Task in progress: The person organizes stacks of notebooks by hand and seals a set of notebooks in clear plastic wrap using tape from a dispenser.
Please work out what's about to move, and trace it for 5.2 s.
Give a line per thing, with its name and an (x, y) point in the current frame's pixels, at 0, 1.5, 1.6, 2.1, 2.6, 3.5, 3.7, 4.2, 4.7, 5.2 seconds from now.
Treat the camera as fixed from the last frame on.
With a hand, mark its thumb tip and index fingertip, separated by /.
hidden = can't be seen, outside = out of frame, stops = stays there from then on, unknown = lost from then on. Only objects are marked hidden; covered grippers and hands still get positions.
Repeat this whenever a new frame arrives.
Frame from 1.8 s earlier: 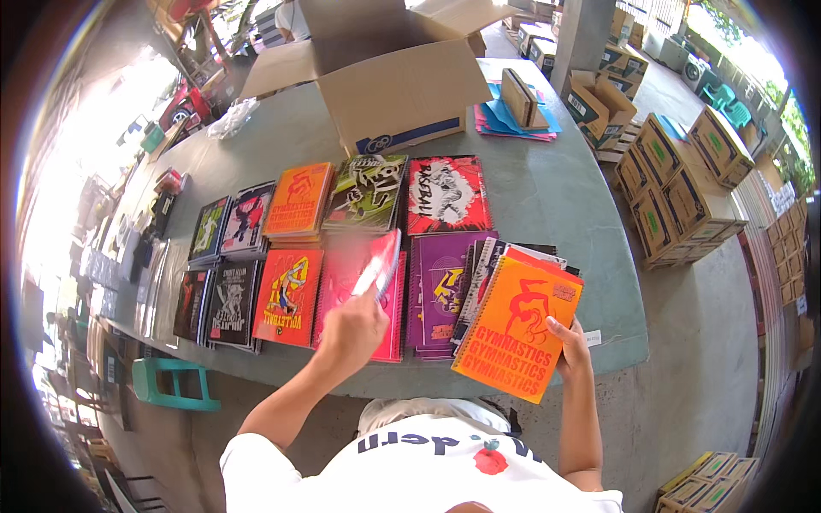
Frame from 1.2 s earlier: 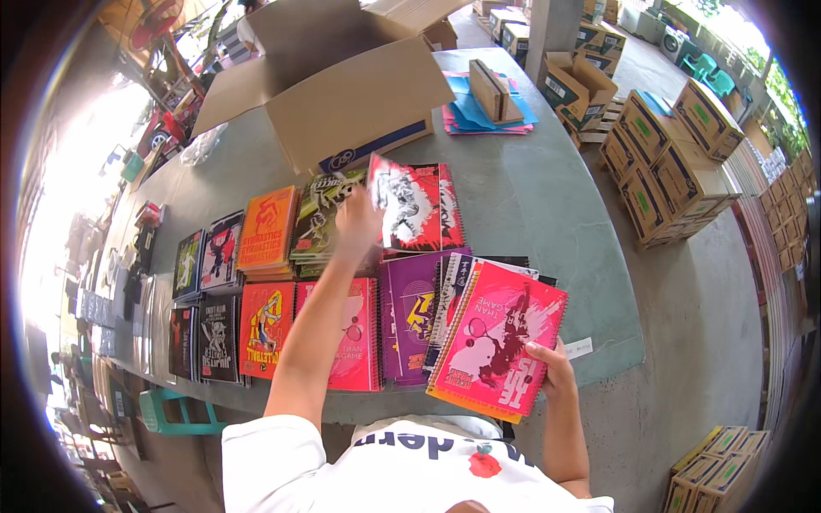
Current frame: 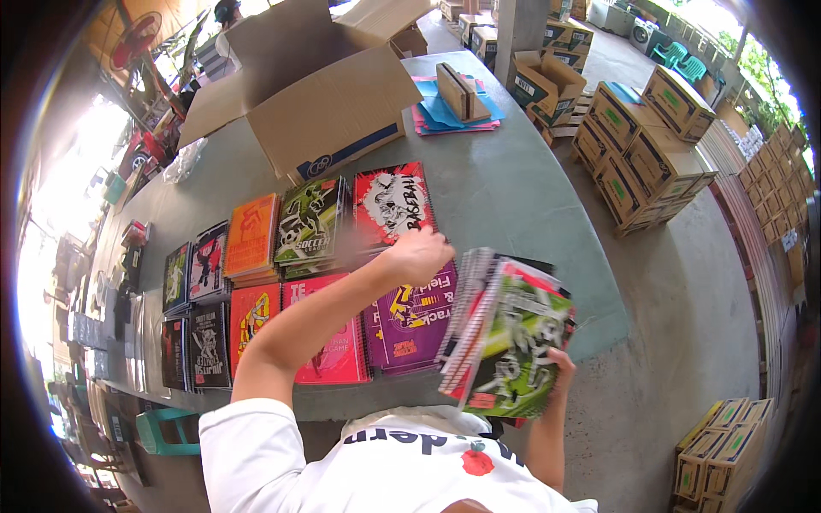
stack of spiral notebooks: (507, 340) (150, 440) (141, 431) (118, 354) (117, 348) (130, 340) (128, 329) (142, 349) (140, 343) (138, 342)
left hand: (431, 283)/(451, 259) (148, 457)/(134, 439) (134, 438)/(129, 427) (117, 364)/(115, 338) (126, 362)/(123, 337) (144, 354)/(143, 341) (141, 348)/(141, 336) (151, 368)/(152, 356) (139, 368)/(152, 360) (133, 363)/(133, 354)
right hand: (551, 349)/(533, 334) (150, 429)/(153, 438) (135, 408)/(138, 420) (122, 360)/(123, 332) (123, 359)/(137, 331) (128, 363)/(132, 344) (133, 359)/(138, 340) (137, 364)/(147, 348) (145, 347)/(169, 358) (147, 345)/(168, 357)

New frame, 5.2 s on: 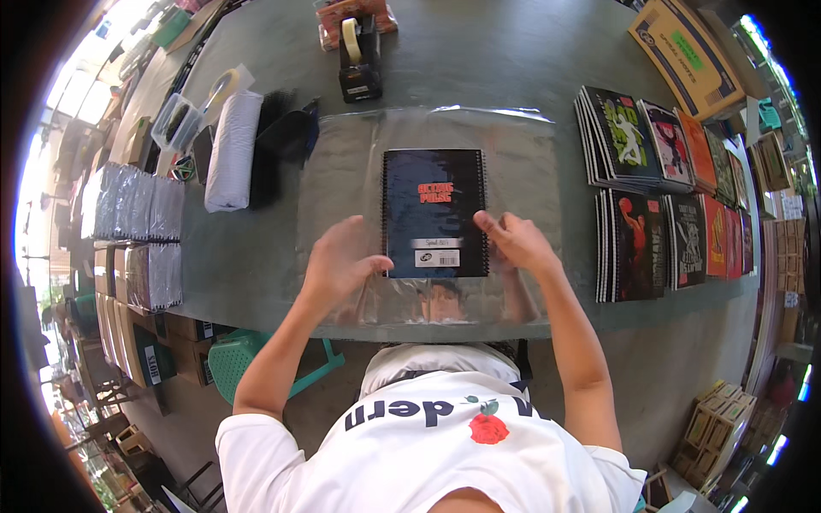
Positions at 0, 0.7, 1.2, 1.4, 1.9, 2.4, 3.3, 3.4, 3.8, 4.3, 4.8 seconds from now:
clear plastic wrap sheet: (434, 215) (438, 214) (441, 217) (439, 217) (439, 220) (435, 218) (432, 213) (424, 210) (433, 227) (423, 215) (404, 215)
left hand: (399, 266)/(377, 243) (528, 302)/(520, 298) (521, 299)/(518, 300) (508, 299)/(508, 297) (504, 310)/(503, 305) (445, 308)/(430, 277) (461, 126)/(443, 85) (416, 78)/(412, 49) (498, 179)/(507, 176) (466, 139)/(473, 131) (323, 152)/(322, 145)
right hand: (473, 221)/(499, 244) (575, 304)/(567, 311) (544, 292)/(547, 301) (565, 292)/(566, 301) (570, 265)/(563, 271) (534, 221)/(540, 236) (414, 248)/(432, 258) (410, 247)/(427, 256) (421, 254)/(431, 211) stops

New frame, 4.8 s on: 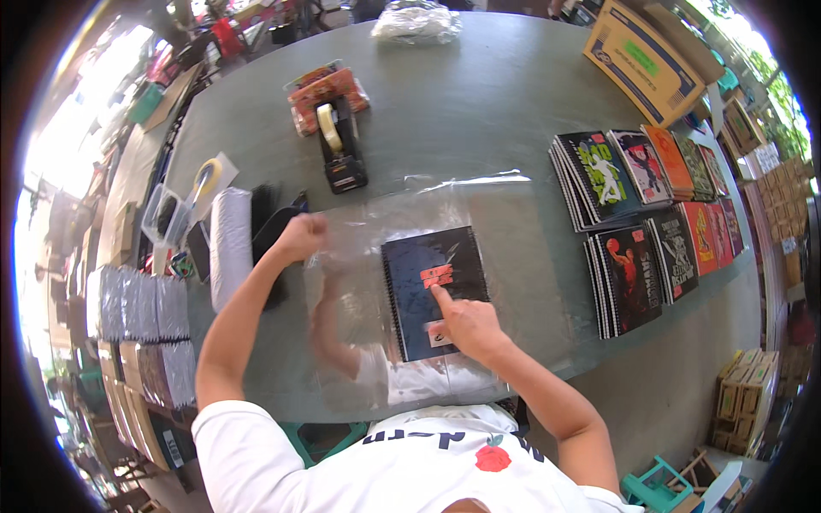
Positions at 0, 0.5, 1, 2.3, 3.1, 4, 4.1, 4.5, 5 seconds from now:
clear plastic wrap sheet: (410, 292) (407, 293) (417, 294) (414, 294) (435, 292) (426, 288) (428, 288) (422, 291) (413, 291)
left hand: (325, 243)/(322, 234) (350, 293)/(336, 276) (383, 315)/(380, 321) (404, 364)/(397, 346) (407, 354)/(394, 336) (413, 284)/(392, 261) (418, 285)/(395, 259) (476, 227)/(469, 192) (345, 302)/(335, 294)
right hand: (431, 332)/(438, 291) (442, 318)/(433, 270) (463, 329)/(434, 273) (468, 325)/(447, 272) (524, 281)/(539, 259) (454, 305)/(466, 306) (449, 305)/(461, 307) (451, 319)/(457, 313) (447, 315)/(444, 272)

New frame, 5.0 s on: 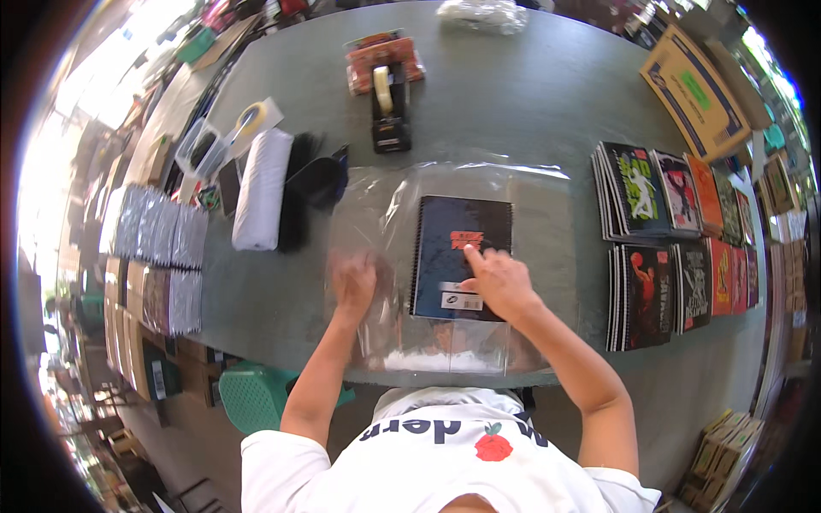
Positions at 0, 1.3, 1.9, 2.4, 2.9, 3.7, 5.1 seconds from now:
stack of spiral notebooks: (463, 256) (463, 256) (463, 256) (463, 256) (463, 256) (463, 256) (479, 306)
clear plastic wrap sheet: (434, 263) (430, 263) (456, 260) (461, 263) (463, 263) (463, 262) (484, 269)
left hand: (364, 260)/(356, 249) (345, 267)/(346, 264) (479, 295)/(468, 291) (455, 184)/(461, 161) (422, 158)/(411, 141) (484, 247)/(465, 244) (460, 360)/(519, 337)
right hand: (463, 291)/(468, 248) (474, 304)/(473, 231) (473, 290)/(459, 248) (476, 302)/(478, 275) (481, 281)/(485, 270) (477, 282)/(498, 212) (511, 351)/(536, 311)

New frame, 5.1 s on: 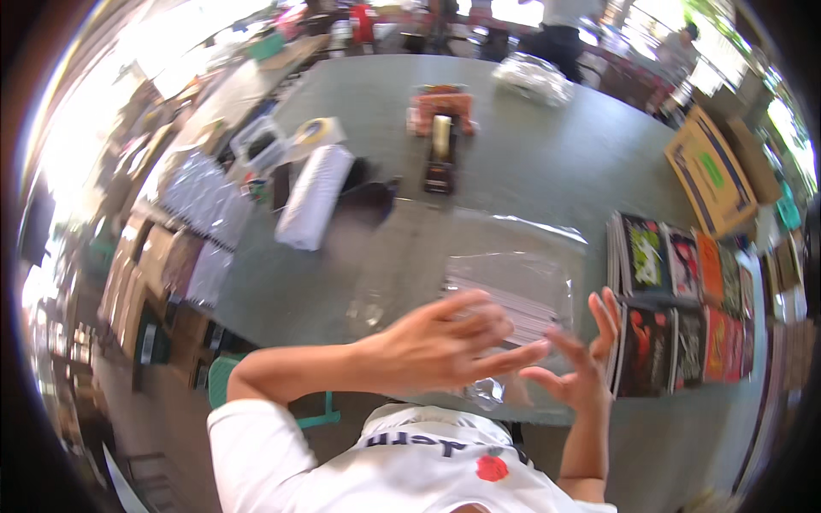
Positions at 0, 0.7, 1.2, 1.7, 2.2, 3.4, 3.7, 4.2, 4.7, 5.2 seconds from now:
stack of spiral notebooks: (503, 321) (494, 321) (476, 322) (499, 314) (497, 308) (493, 316) (492, 312) (490, 315) (488, 312) (493, 303)
clear plastic wrap sheet: (507, 301) (497, 299) (478, 313) (499, 303) (499, 303) (493, 311) (492, 312) (491, 311) (488, 309) (493, 303)
left hand: (479, 364)/(535, 345) (479, 369)/(494, 365) (494, 312)/(529, 303) (445, 306)/(463, 283) (500, 288)/(510, 253) (477, 324)/(493, 303) (471, 349)/(481, 345) (439, 152)/(439, 149) (426, 194)/(422, 203) (485, 333)/(488, 344)
right hand: (520, 372)/(549, 333) (511, 353)/(509, 322) (507, 338)/(498, 323) (508, 343)/(503, 330) (509, 336)/(508, 327) (520, 327)/(506, 304) (532, 341)/(525, 305) (513, 341)/(487, 315) (507, 340)/(486, 314) (508, 331)/(487, 303)

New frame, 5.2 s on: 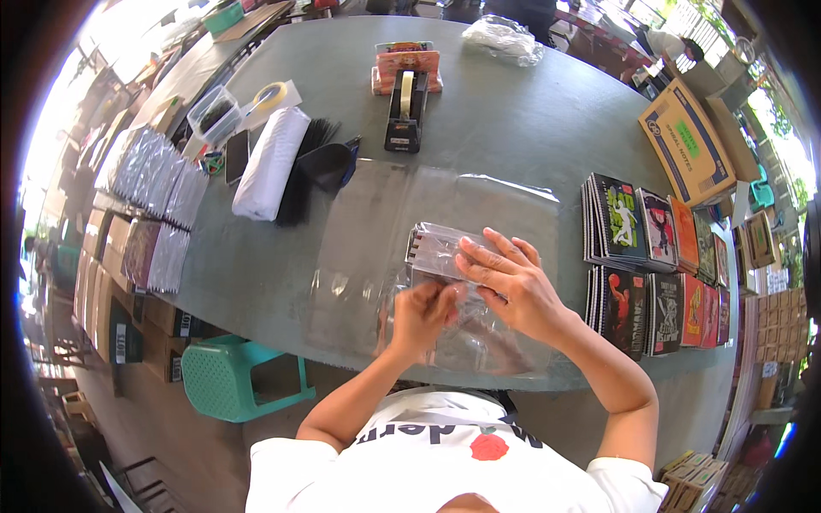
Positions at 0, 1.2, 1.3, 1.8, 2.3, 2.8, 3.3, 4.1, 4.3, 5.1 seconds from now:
stack of spiral notebooks: (464, 263) (472, 272) (457, 292) (457, 289) (464, 295) (475, 282) (469, 278) (466, 272) stops
clear plastic wrap sheet: (464, 263) (482, 245) (467, 277) (480, 252) (488, 255) (469, 281) (467, 260) (462, 272) (454, 272) (462, 280)
left hand: (457, 296)/(462, 307) (468, 208)/(458, 204) (458, 200)/(451, 226) (461, 276)/(477, 219) (464, 247)/(469, 239) (471, 278)/(485, 277) (452, 309)/(462, 249) (425, 293)/(446, 273) (423, 317)/(442, 304) (403, 142)/(404, 152)
right hand: (483, 292)/(459, 263) (530, 216)/(523, 217) (585, 220)/(560, 204) (499, 291)/(522, 256) (485, 290)/(485, 261) (488, 313)/(472, 297) (467, 314)/(467, 299) (492, 311)/(473, 272) (485, 310)/(474, 272) (477, 316)/(446, 286)

